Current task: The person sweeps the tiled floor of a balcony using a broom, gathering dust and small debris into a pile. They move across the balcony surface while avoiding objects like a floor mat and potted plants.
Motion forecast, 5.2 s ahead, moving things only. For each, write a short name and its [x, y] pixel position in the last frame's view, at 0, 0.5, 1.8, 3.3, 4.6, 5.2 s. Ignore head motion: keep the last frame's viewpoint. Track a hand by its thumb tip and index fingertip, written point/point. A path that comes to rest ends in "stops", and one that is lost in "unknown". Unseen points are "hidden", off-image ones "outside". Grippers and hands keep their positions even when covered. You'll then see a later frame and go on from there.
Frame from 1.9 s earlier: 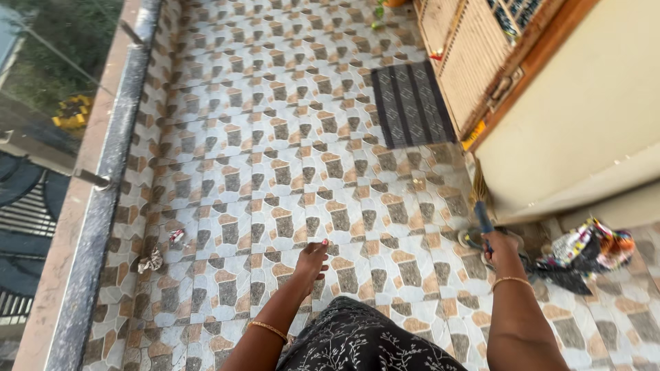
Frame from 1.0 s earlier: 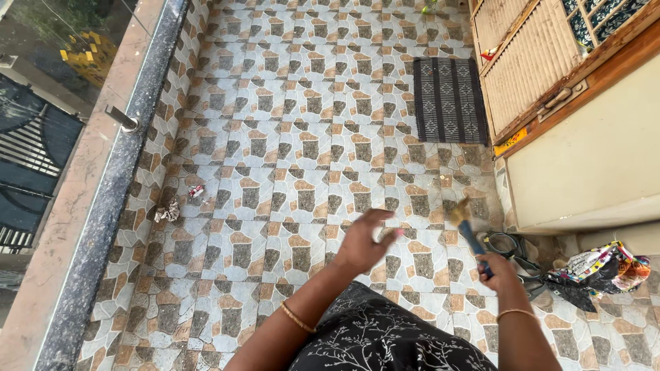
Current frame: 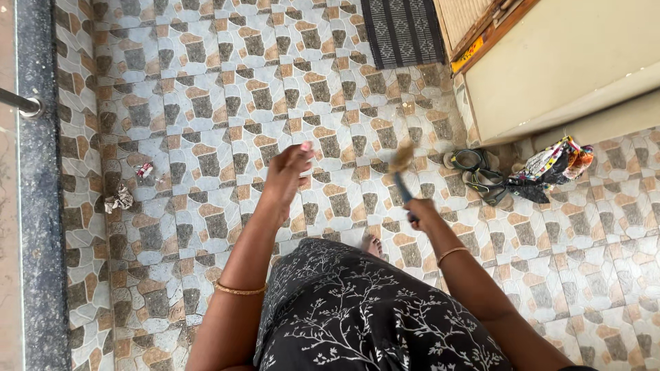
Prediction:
grass broom with blue handle: [399, 180] [381, 144] [335, 169] [345, 113] [372, 224] [383, 199]
left hand: [310, 146]/[309, 146] [245, 158]/[258, 158] [219, 140]/[236, 138] [267, 162]/[271, 158] [354, 258]/[355, 255] [345, 225]/[347, 222]
right hand: [405, 206]/[408, 208] [408, 191]/[410, 192] [389, 193]/[390, 198] [367, 137]/[370, 139] [393, 188]/[396, 189] [421, 165]/[418, 165]

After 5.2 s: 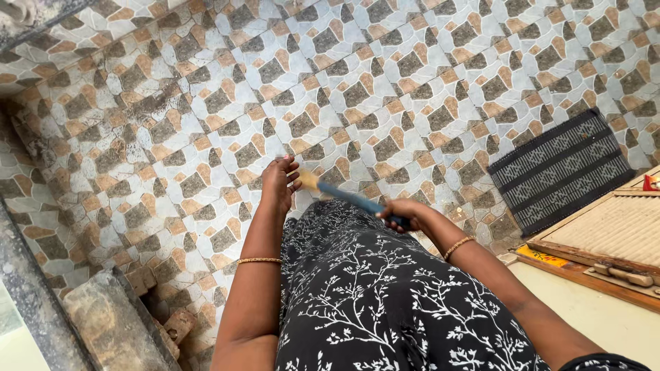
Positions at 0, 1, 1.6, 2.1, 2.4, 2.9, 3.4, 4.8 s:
grass broom with blue handle: [332, 191] [241, 166] [400, 143] [242, 216] [391, 157] [238, 171] [287, 163] [330, 117]
left hand: [287, 155]/[293, 158] [287, 191]/[278, 197] [364, 200]/[360, 200] [284, 220]/[279, 223] [370, 196]/[368, 198] [263, 200]/[265, 204] [323, 166]/[321, 167] [316, 158]/[312, 163]
right hand: [379, 216]/[381, 216] [333, 203]/[326, 197] [423, 134]/[419, 133] [465, 142]/[463, 142] [463, 136]/[461, 136] [467, 132]/[463, 132] [507, 142]/[506, 142] [465, 137]/[463, 136]

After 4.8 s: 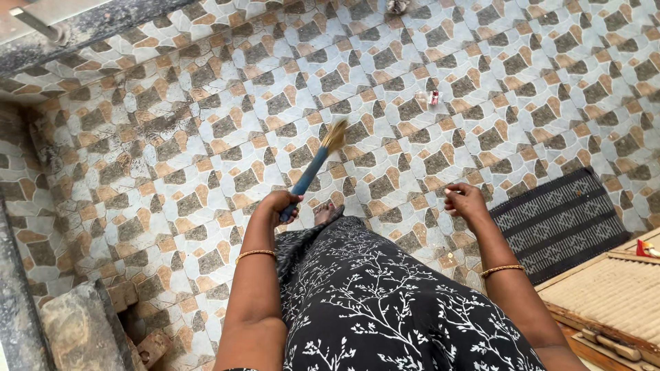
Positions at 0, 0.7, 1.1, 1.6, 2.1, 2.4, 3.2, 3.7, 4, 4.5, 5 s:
grass broom with blue handle: [319, 159] [231, 226] [250, 146] [215, 194] [214, 130] [184, 171] [270, 77] [246, 109] [302, 48] [220, 91] [239, 26]
left hand: [301, 197]/[297, 201] [260, 239]/[258, 241] [236, 197]/[238, 204] [236, 216]/[234, 222] [218, 182]/[221, 188] [212, 191]/[211, 198] [238, 93]/[250, 100] [172, 91]/[186, 94] [172, 76]/[186, 79] [178, 64]/[190, 70] [189, 60]/[196, 68]
right hand: [445, 190]/[445, 189] [388, 157]/[389, 151] [372, 147]/[372, 143] [385, 145]/[386, 141] [378, 133]/[379, 131] [380, 131]/[381, 128] [270, 115]/[279, 117] [267, 110]/[275, 118] [280, 84]/[287, 87] [245, 94]/[253, 101] [249, 73]/[255, 69]

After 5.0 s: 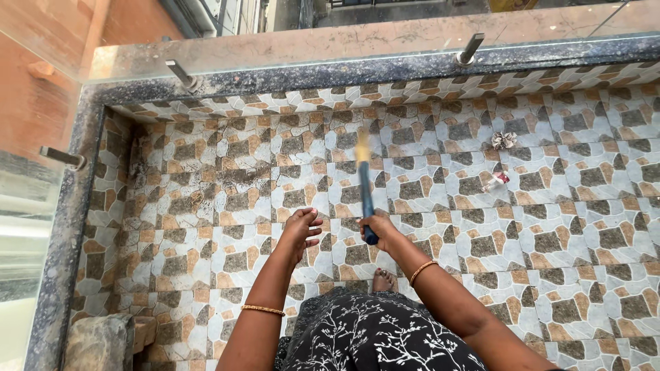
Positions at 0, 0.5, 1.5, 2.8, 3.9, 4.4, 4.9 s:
grass broom with blue handle: [364, 173] [413, 196] [452, 212] [316, 248] [359, 229] [395, 167] [374, 195]
left hand: [315, 212]/[316, 212] [323, 205]/[318, 205] [379, 186]/[365, 180] [348, 240]/[347, 241] [332, 226]/[333, 227] [345, 208]/[343, 209] [342, 198]/[340, 202]
right hand: [358, 219]/[363, 214] [409, 210]/[409, 215] [417, 247]/[420, 246] [358, 288]/[360, 281] [381, 251]/[383, 253] [372, 223]/[382, 213] [390, 211]/[390, 218]

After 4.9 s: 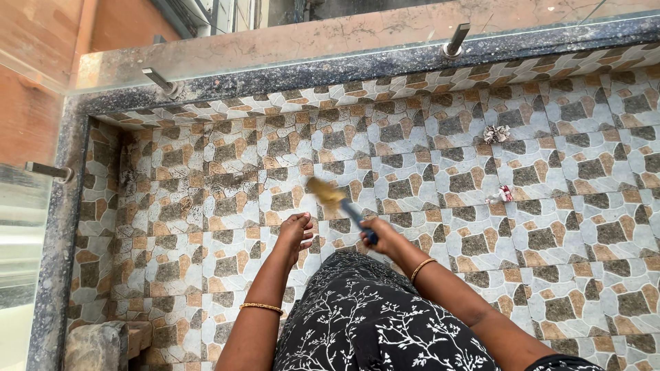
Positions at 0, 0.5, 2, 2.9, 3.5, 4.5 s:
grass broom with blue handle: [346, 206] [348, 157] [385, 115] [452, 77] [344, 123] [328, 114]
left hand: [309, 214]/[309, 217] [315, 206]/[312, 207] [283, 104]/[286, 110] [295, 91]/[295, 98] [342, 83]/[342, 90] [324, 76]/[324, 84]
right hand: [362, 223]/[364, 229] [325, 226]/[327, 224] [333, 139]/[338, 143] [413, 96]/[416, 102] [376, 138]/[373, 145] [347, 122]/[347, 130]

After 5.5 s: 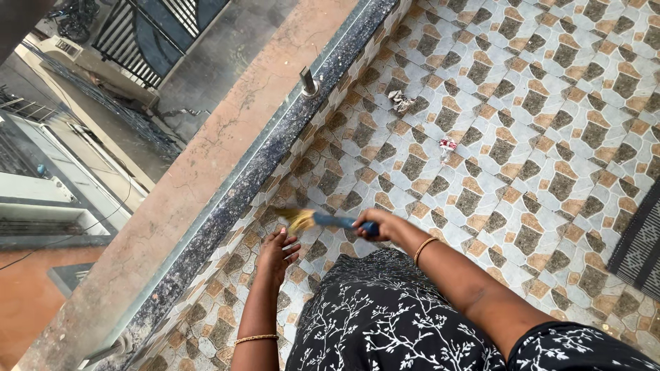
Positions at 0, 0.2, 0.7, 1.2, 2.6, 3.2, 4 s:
grass broom with blue handle: [322, 220] [376, 164] [313, 219] [425, 168] [301, 253] [353, 137] [349, 135]
left hand: [282, 230]/[285, 231] [278, 235]/[281, 236] [290, 232]/[294, 232] [298, 232]/[300, 233] [277, 239]/[281, 240] [285, 225]/[287, 228] [286, 135]/[290, 139]
right hand: [356, 224]/[357, 226] [371, 194]/[372, 195] [333, 241]/[335, 245] [396, 209]/[402, 207] [314, 257]/[317, 256] [343, 194]/[346, 193] [360, 161]/[363, 164]

